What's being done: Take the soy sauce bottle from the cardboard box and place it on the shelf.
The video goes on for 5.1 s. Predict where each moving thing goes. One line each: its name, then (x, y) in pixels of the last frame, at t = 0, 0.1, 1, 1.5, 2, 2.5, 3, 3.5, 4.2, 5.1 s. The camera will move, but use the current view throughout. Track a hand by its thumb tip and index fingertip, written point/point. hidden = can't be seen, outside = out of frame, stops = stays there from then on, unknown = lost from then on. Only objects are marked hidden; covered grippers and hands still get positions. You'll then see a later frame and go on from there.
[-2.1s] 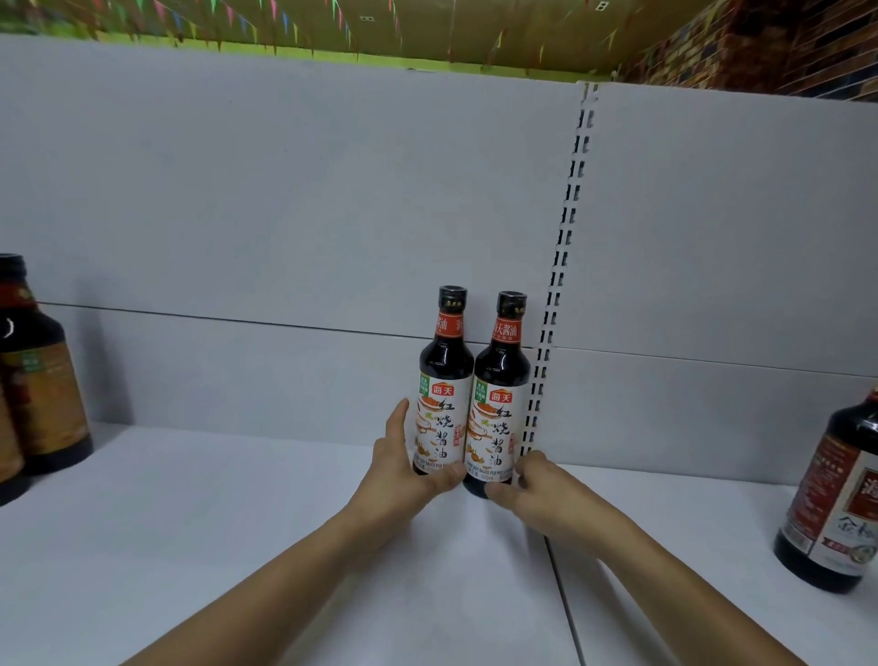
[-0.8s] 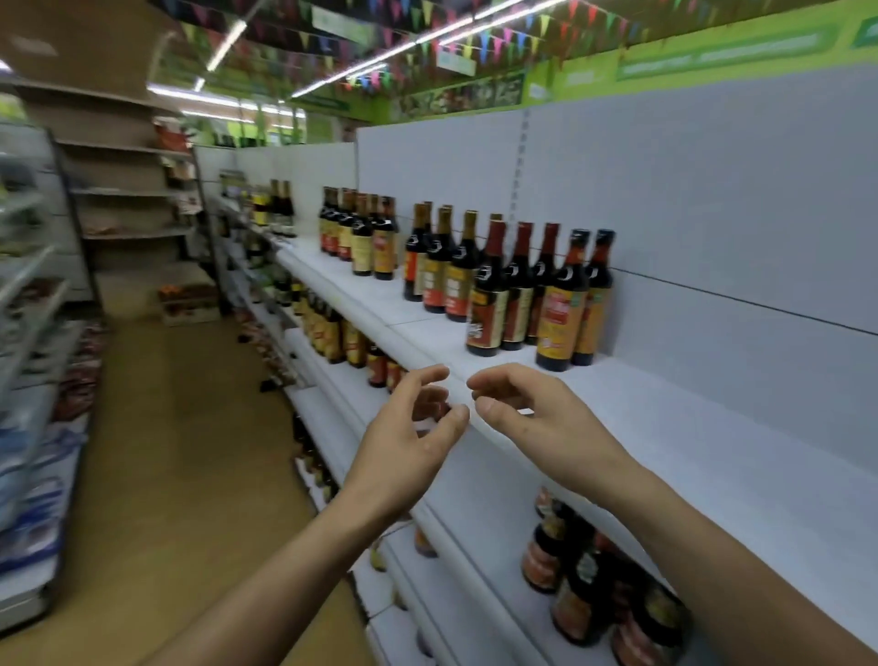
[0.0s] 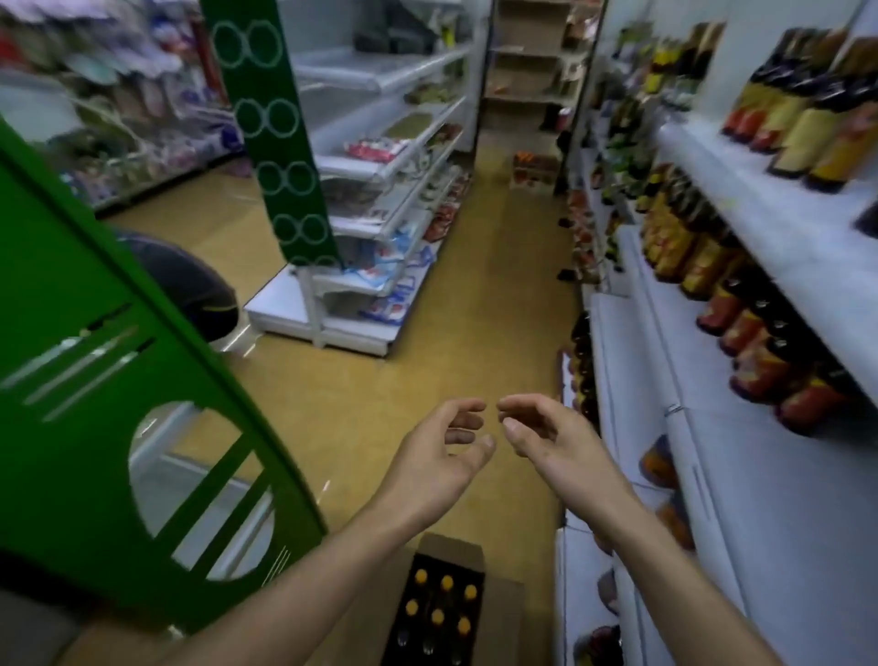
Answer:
soy sauce bottle with white label: hidden outside outside outside outside outside outside outside (422, 626) (417, 513)
left hand: (491, 431)/(485, 397) (477, 451)/(471, 418) (419, 629)/(419, 603) (396, 636)/(409, 626) (397, 654)/(415, 644) (388, 659)/(405, 648) outside/(419, 651) outside/(430, 632) (448, 612)/(434, 591) (465, 538)/(461, 496)
right hand: (505, 418)/(496, 400) (487, 437)/(480, 421) (425, 623)/(424, 613) outside/(395, 656) outside/(384, 664) outside (406, 658)/(406, 643) (418, 640)/(423, 624) (423, 598)/(438, 565) (434, 484)/(447, 433)

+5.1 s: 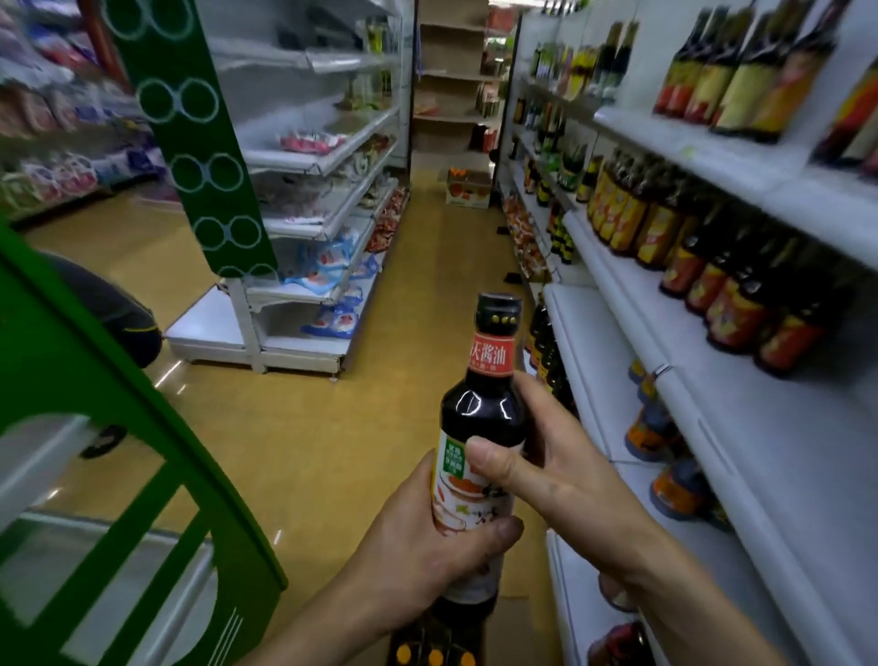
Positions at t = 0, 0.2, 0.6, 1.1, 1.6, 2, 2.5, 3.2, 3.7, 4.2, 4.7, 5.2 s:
soy sauce bottle with white label: (477, 460) (509, 364) outside hidden hidden hidden hidden hidden hidden hidden hidden hidden
left hand: (504, 523)/(487, 469) (538, 452)/(523, 386) (707, 221)/(673, 118) unknown
right hand: (465, 443)/(468, 380) (489, 332)/(496, 264) outside unknown

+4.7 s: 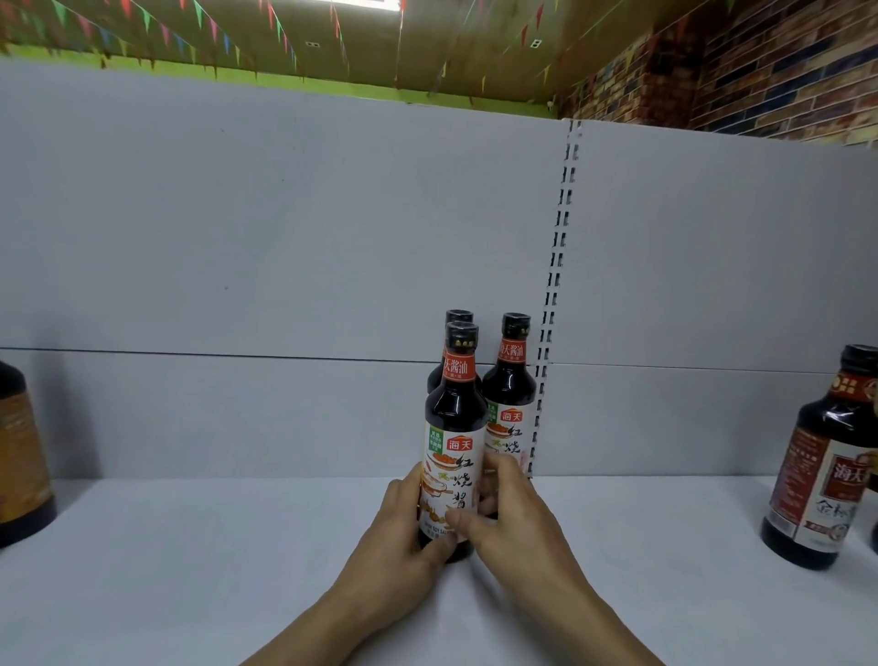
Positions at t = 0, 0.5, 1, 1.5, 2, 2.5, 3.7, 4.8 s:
soy sauce bottle with white label: (453, 445) (458, 444) (468, 449) (485, 476) stops
left hand: (455, 530)/(452, 460) (459, 535)/(455, 463) (462, 516)/(419, 432) (306, 579)/(259, 513) unknown
right hand: (449, 514)/(467, 455) (443, 513)/(472, 464) (449, 498)/(471, 482) (304, 577)/(294, 542) unknown

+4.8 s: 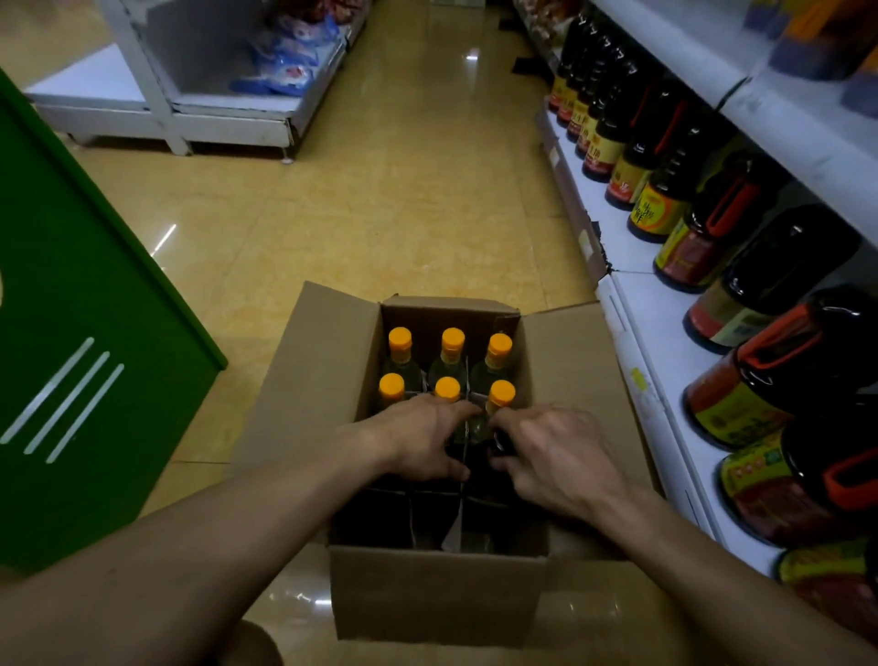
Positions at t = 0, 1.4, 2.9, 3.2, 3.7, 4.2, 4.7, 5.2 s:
soy sauce bottle with white label: (499, 450) (507, 266) hidden hidden hidden hidden hidden hidden
left hand: (470, 468)/(486, 400) (518, 354)/(505, 303) unknown
right hand: (487, 453)/(485, 424) (468, 322)/(508, 248) unknown

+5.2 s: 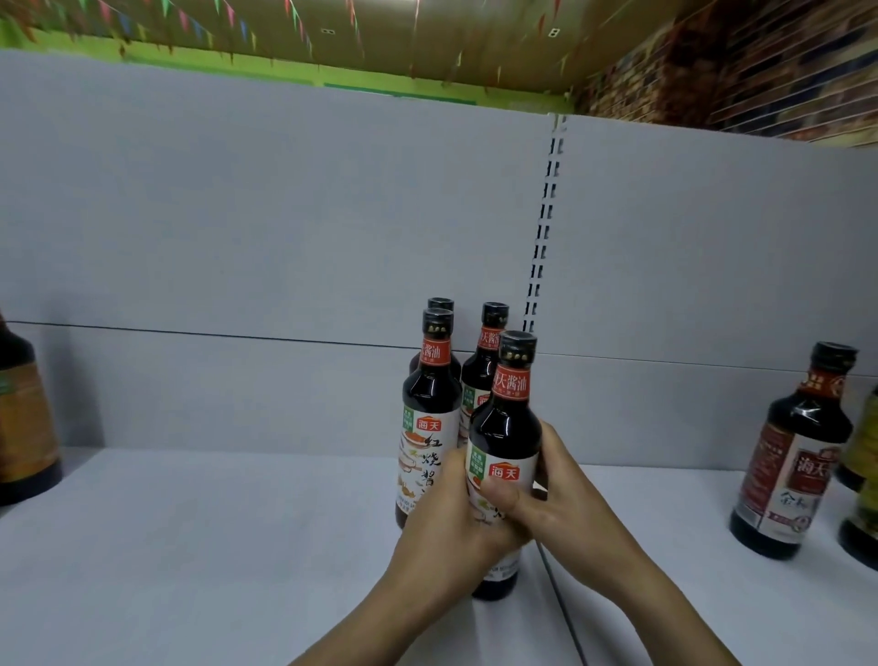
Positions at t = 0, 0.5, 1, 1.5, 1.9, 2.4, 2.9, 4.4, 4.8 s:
soy sauce bottle with white label: (428, 423) (409, 426) (418, 424) (421, 424) (422, 423) (424, 423) (425, 424) (434, 432) (434, 432)
soy sauce bottle with white label: (502, 467) (496, 450) (491, 437) (487, 430) (485, 428) (485, 429) (485, 429) (500, 430) (500, 430)
left hand: (525, 523)/(509, 461) (439, 448)/(409, 419) (446, 469)/(422, 424) (446, 467)/(426, 427) (445, 464)/(426, 428) (445, 463)/(427, 426) (436, 469)/(420, 423) (423, 446)/(381, 376) (192, 567)/(141, 494)
right hand: (482, 484)/(500, 413) (480, 463)/(511, 403) (479, 449)/(515, 403) (487, 444)/(501, 401) (487, 444)/(509, 402) (480, 443)/(503, 410) (478, 442)/(503, 412) (446, 447)/(442, 409) (205, 577)/(191, 509)

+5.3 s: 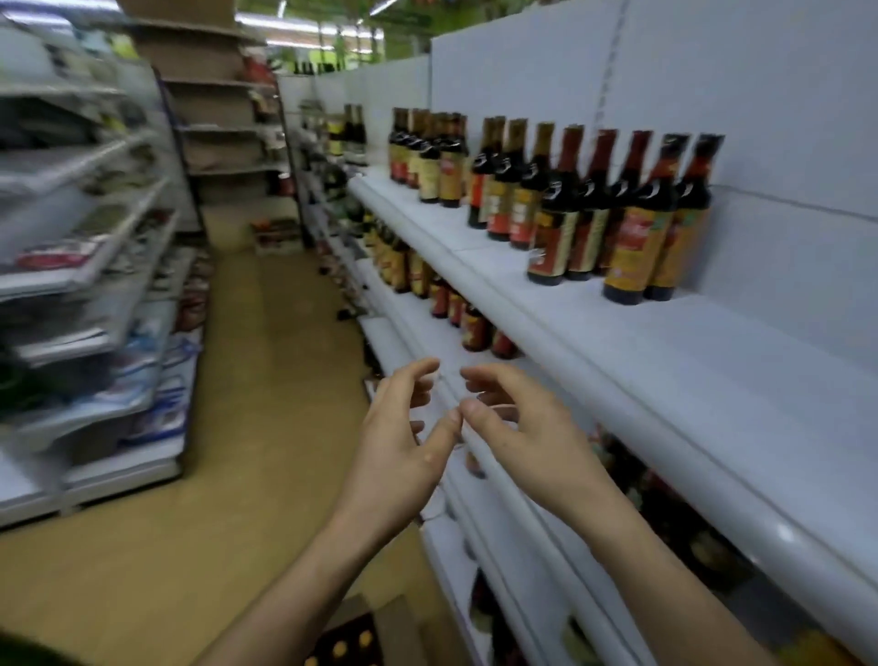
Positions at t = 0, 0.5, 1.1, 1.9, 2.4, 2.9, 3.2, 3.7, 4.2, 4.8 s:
left hand: (454, 402)/(440, 355) (261, 530)/(249, 486) (279, 634)/(266, 606) outside outside outside outside outside outside outside
right hand: (465, 394)/(459, 363) (267, 515)/(268, 487) (292, 613)/(289, 598) outside outside outside outside outside outside/(311, 643) outside/(323, 643)

